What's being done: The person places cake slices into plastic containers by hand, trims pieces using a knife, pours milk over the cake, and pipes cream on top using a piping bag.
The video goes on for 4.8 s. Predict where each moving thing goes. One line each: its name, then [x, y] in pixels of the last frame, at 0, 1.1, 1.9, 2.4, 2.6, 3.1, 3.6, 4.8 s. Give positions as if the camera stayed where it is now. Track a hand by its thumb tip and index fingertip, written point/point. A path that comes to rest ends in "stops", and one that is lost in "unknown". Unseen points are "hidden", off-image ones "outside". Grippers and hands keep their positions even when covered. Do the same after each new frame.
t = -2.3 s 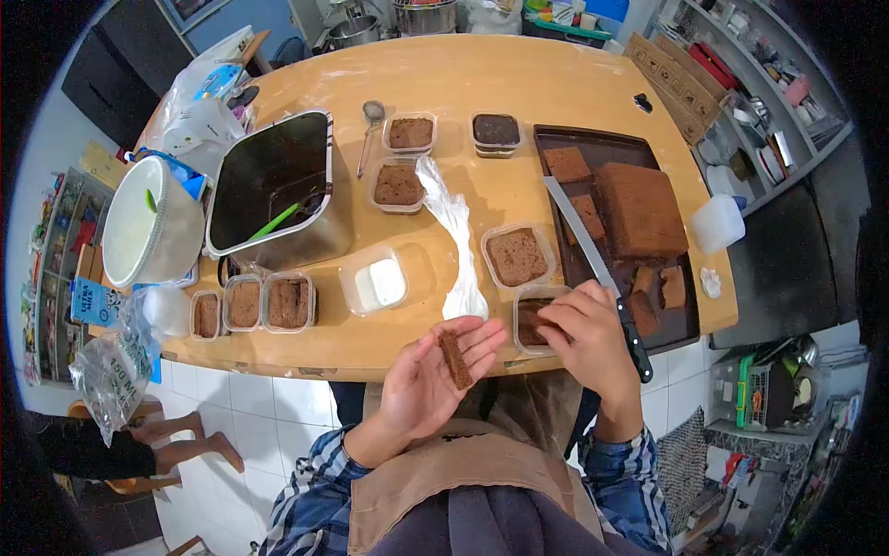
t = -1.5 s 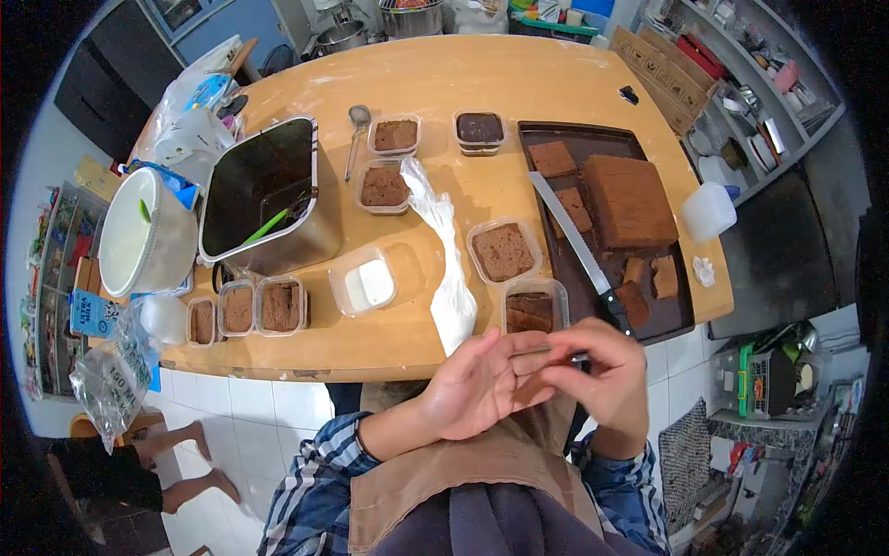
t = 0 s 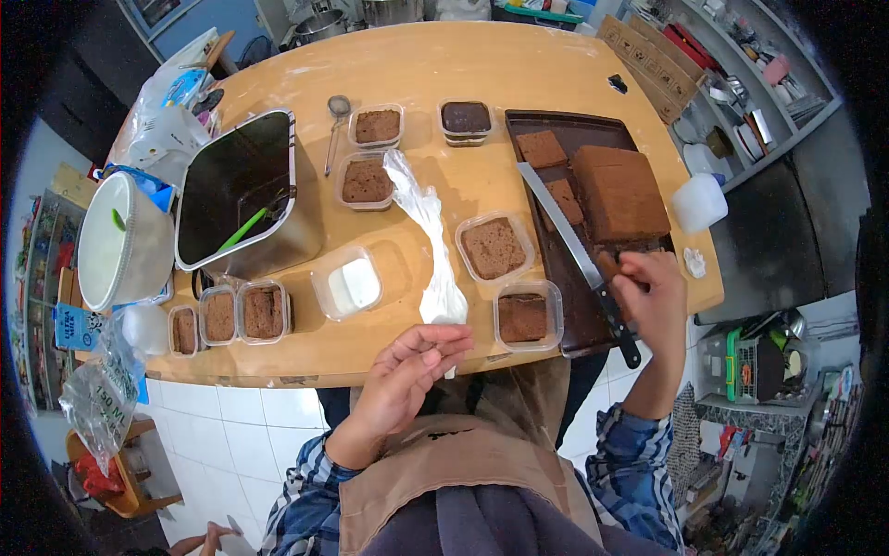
narrow strip of chocolate cake: [610, 267] [521, 298] [513, 297] [521, 302] [521, 302] [518, 305] [518, 303] [517, 296]
left hand: [432, 350]/[458, 333] [495, 379]/[493, 345] [510, 380]/[508, 345] [511, 376]/[503, 336] [518, 372]/[511, 332] [516, 373]/[509, 336] stops
right hand: [627, 284]/[627, 262] [541, 312]/[535, 298] [532, 305]/[526, 297] [559, 312]/[556, 296] [552, 311]/[551, 293] [542, 306]/[542, 296] [548, 305]/[544, 292] [545, 294]/[546, 284]

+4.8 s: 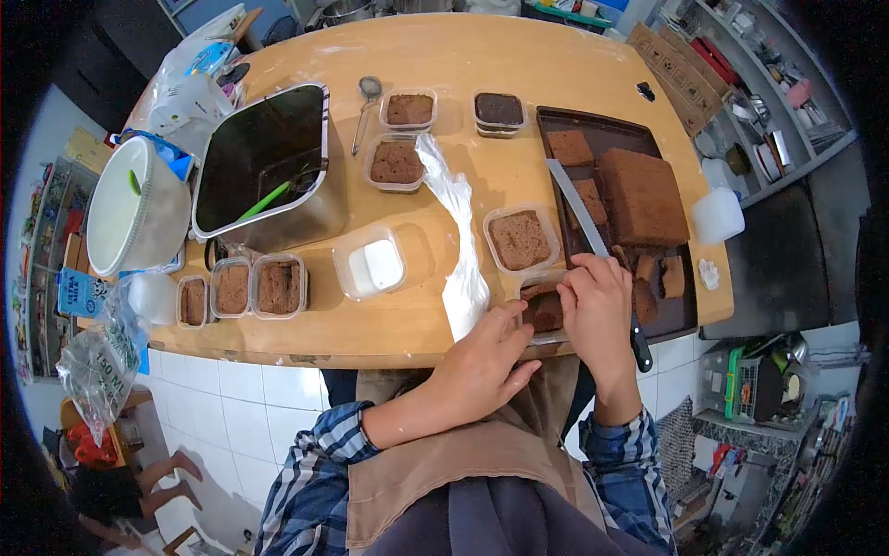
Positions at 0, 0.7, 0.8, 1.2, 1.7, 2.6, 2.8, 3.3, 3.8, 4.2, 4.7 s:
left hand: [534, 367]/[528, 332] [535, 369]/[531, 331] [536, 368]/[532, 331] [537, 368]/[532, 329] [534, 366]/[531, 328] [544, 366]/[527, 325] [544, 366]/[525, 330] [550, 364]/[532, 308] [551, 364]/[531, 305] [555, 365]/[533, 303] [555, 371]/[537, 312]
right hand: [568, 290]/[570, 280] [548, 293]/[550, 287] [546, 295]/[549, 288] [542, 298]/[542, 288] [540, 295]/[544, 292] [551, 309]/[540, 296] [555, 309]/[541, 295] [564, 306]/[552, 293] [564, 307]/[546, 294] [557, 306]/[540, 294] [584, 321]/[565, 302]

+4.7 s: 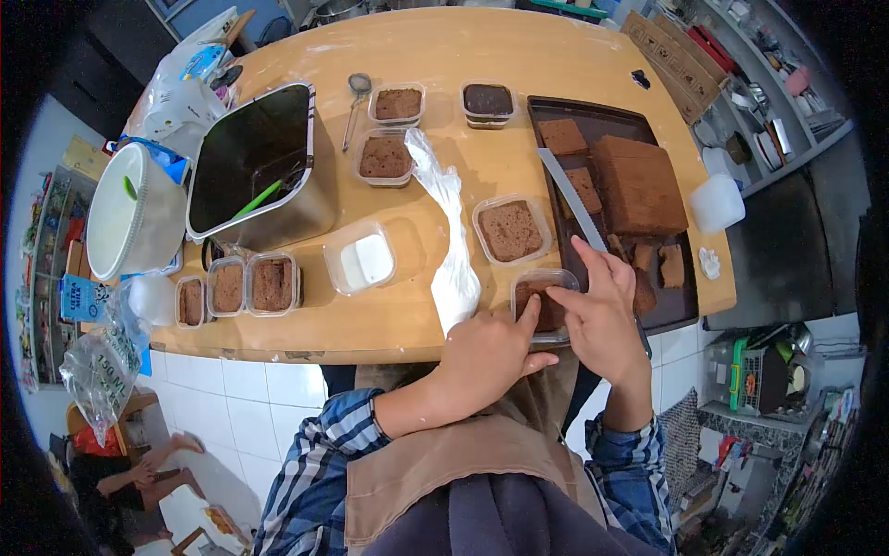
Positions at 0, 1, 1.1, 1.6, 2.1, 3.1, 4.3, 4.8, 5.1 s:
clear plastic container of chocolate cake: [543, 306] [543, 305] [544, 304] [543, 304] [540, 305] [505, 325] [333, 353] [309, 351] [345, 348]
left hand: [549, 364]/[529, 304] [553, 365]/[529, 303] [552, 366]/[529, 304] [552, 365]/[530, 302] [549, 368]/[528, 303] [450, 406]/[438, 275] [265, 343]/[321, 306] [258, 345]/[297, 312] [290, 324]/[345, 305]
right hand: [578, 312]/[558, 293] [577, 314]/[565, 292] [575, 312]/[565, 291] [566, 316]/[554, 291] [557, 312]/[545, 288] [547, 326]/[562, 289] [398, 268]/[408, 258] [390, 242]/[391, 226] [398, 255]/[398, 223]

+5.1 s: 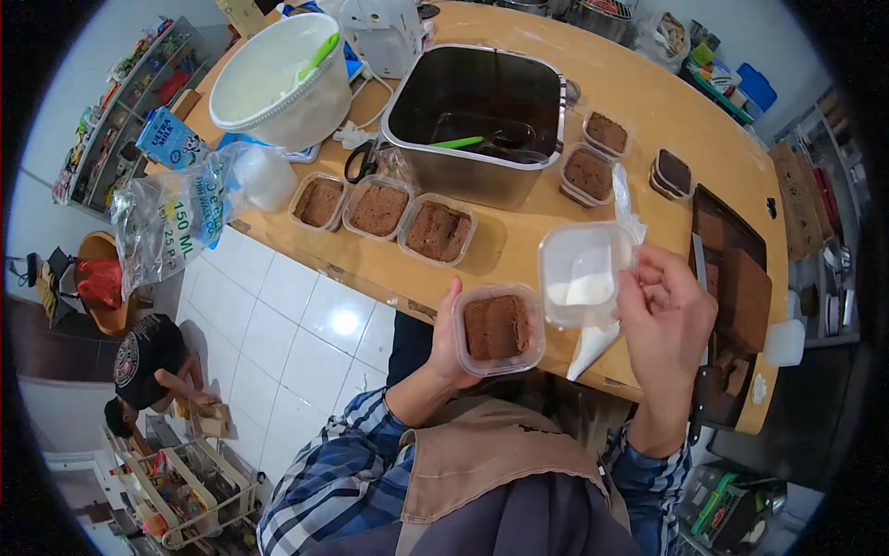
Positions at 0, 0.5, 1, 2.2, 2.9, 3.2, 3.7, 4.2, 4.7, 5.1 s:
clear plastic container of chocolate cake: [497, 328] [530, 348] [535, 356] [548, 358] [530, 343] [524, 338] [529, 348] [536, 352] [535, 352] [547, 364]
clear plastic container of milk: [585, 274] [564, 306] [552, 315] [564, 292] [601, 292] [597, 312] [571, 327] [597, 297] [593, 297] [569, 293]
left hand: [448, 280]/[517, 289] [498, 275]/[562, 280] [507, 284]/[561, 279] [515, 288]/[575, 295] [486, 275]/[561, 294] [487, 274]/[554, 282] [496, 275]/[563, 290] [494, 277]/[569, 297] [495, 280]/[571, 297] [512, 288]/[579, 302]
right hand: [626, 279]/[636, 253] [608, 321]/[625, 305] [604, 324]/[616, 315] [619, 302]/[631, 296] [647, 306]/[657, 299] [636, 334]/[653, 318] [617, 351]/[638, 330] [638, 320]/[655, 306] [641, 314]/[653, 306] [623, 307]/[637, 299]

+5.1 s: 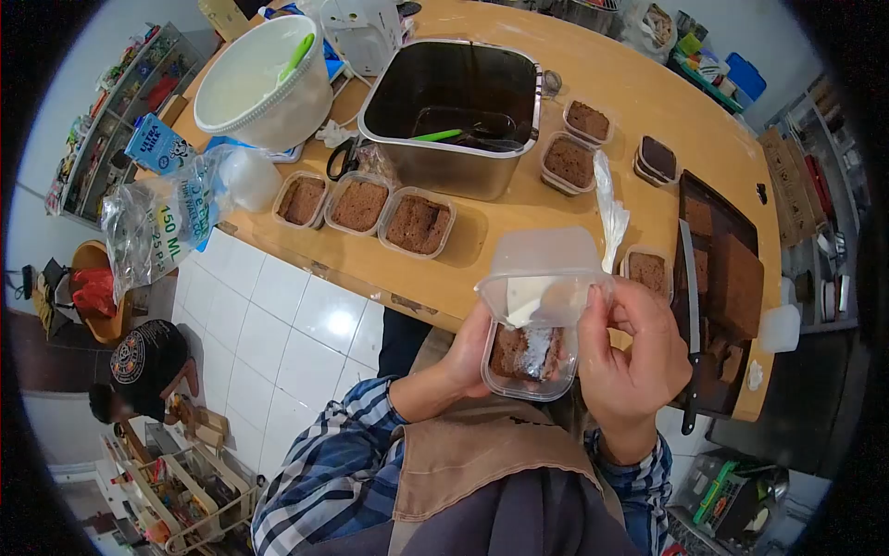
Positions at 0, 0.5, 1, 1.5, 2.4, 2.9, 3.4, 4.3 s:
clear plastic container of chocolate cake: [529, 353] [519, 357] [500, 327] [510, 335] [531, 353] [505, 335] [444, 312] [472, 319]
clear plastic container of milk: [543, 278] [526, 305] [547, 321] [586, 289] [566, 289] [575, 248] [543, 224] [538, 222]
piping bag of white cream: [610, 250] [610, 250] [610, 250] [610, 250] [610, 250] [610, 250] [610, 250] [626, 279]
left hand: [490, 277]/[560, 289] [486, 278]/[547, 286] [463, 264]/[529, 275] [460, 268]/[537, 282] [484, 282]/[555, 289] [456, 274]/[526, 292] [379, 273]/[456, 274] [401, 275]/[487, 281]
right hand: [601, 291]/[613, 281] [578, 332]/[599, 309] [593, 350]/[614, 329] [623, 316]/[640, 302] [608, 309]/[628, 298] [604, 262]/[607, 249] [567, 247]/[582, 225] [617, 275]/[621, 267]

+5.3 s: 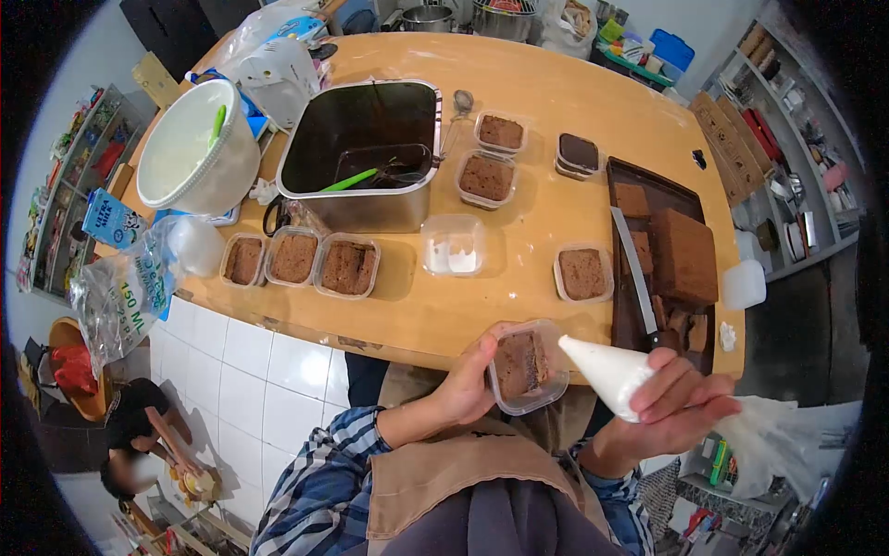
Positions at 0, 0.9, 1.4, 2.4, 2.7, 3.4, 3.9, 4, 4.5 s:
clear plastic container of chocolate cake: [526, 366] [530, 369] [528, 372] [516, 376] stops
piping bag of white cream: [632, 385] [595, 380] [580, 380] [556, 392] [553, 391] [574, 380] [575, 369] [574, 370] [554, 377]
left hand: [484, 333]/[533, 329] [495, 357]/[530, 329] [488, 351]/[534, 330] [471, 340]/[534, 331] [474, 344]/[531, 332] [492, 344]/[529, 335] [488, 327]/[527, 337] [484, 325]/[527, 337] [494, 330]/[531, 343]
right hand: [739, 407]/[697, 396] [695, 430]/[645, 402] [685, 438]/[643, 406] [685, 394]/[625, 399] [678, 386]/[619, 397] [671, 380]/[625, 389] [668, 398]/[627, 387] stops

